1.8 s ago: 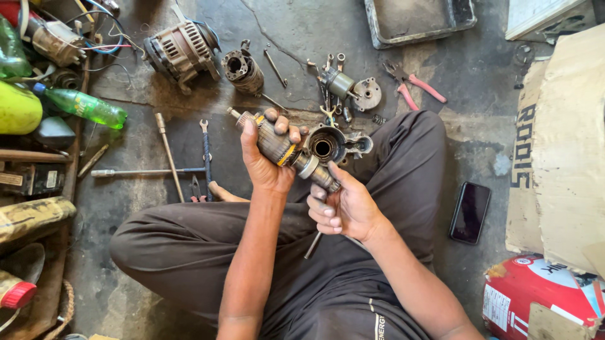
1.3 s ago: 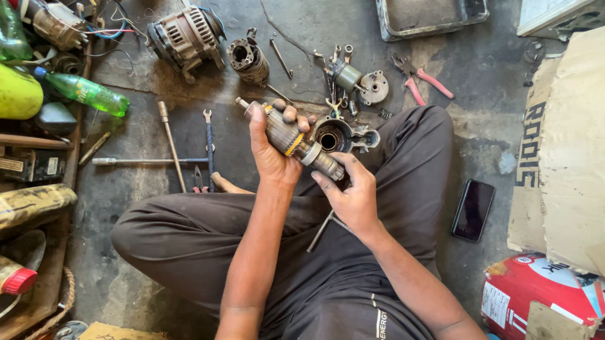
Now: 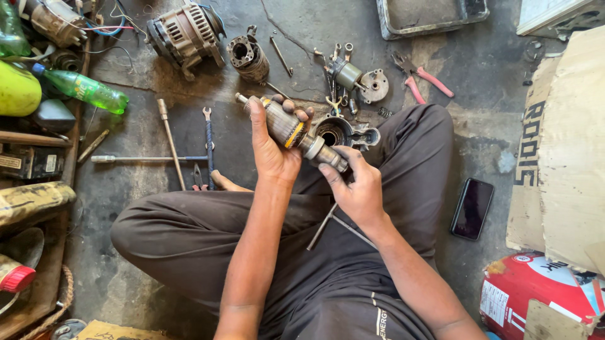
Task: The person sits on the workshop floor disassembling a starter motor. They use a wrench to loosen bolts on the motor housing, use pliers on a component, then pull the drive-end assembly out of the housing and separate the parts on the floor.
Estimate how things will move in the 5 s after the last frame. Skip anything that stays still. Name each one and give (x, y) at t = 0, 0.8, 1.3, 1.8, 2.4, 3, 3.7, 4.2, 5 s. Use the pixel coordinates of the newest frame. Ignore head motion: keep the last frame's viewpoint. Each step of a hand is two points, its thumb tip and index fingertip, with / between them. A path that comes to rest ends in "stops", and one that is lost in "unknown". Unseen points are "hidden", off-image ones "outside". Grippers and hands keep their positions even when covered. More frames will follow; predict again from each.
left hand: (250, 103)/(276, 101) (266, 119)/(290, 106) (271, 114)/(285, 106) (268, 119)/(292, 110) (279, 115)/(294, 106) (267, 117)/(292, 115) (270, 116)/(289, 107) (274, 109)/(284, 104) (268, 108)/(282, 102)
right hand: (322, 165)/(336, 146) (346, 156)/(329, 182) (316, 174)/(337, 151) (347, 157)/(332, 183) (323, 172)/(335, 151) (335, 166)/(317, 178) (341, 158)/(325, 179) (310, 168)/(328, 141) (341, 163)/(329, 152)

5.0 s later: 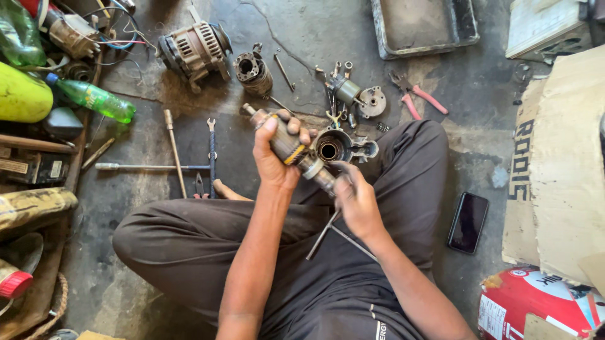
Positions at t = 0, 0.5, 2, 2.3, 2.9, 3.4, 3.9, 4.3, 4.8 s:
starter armature with drive gear: (291, 149) (293, 150) (298, 151) (299, 151) (289, 150) (272, 146) (268, 147) (257, 143) (255, 158)
cast metal drive-end housing: (338, 147) (338, 147) (338, 147) (338, 147) (338, 147) (338, 147) (338, 147) (368, 103) (350, 21)
left hand: (272, 122)/(285, 117) (272, 125)/(290, 119) (285, 130)/(292, 120) (285, 129)/(291, 119) (267, 125)/(277, 117) (244, 119)/(256, 113) (216, 114)/(234, 107) (215, 109)/(235, 106) (226, 135)/(232, 136)
right hand: (341, 176)/(329, 165) (328, 182)/(330, 196) (344, 166)/(344, 202) (330, 183)/(337, 173) (354, 183)/(356, 181) (414, 175)/(438, 168) (345, 172)/(360, 127) (386, 117)/(391, 112) (353, 15)/(363, 14)

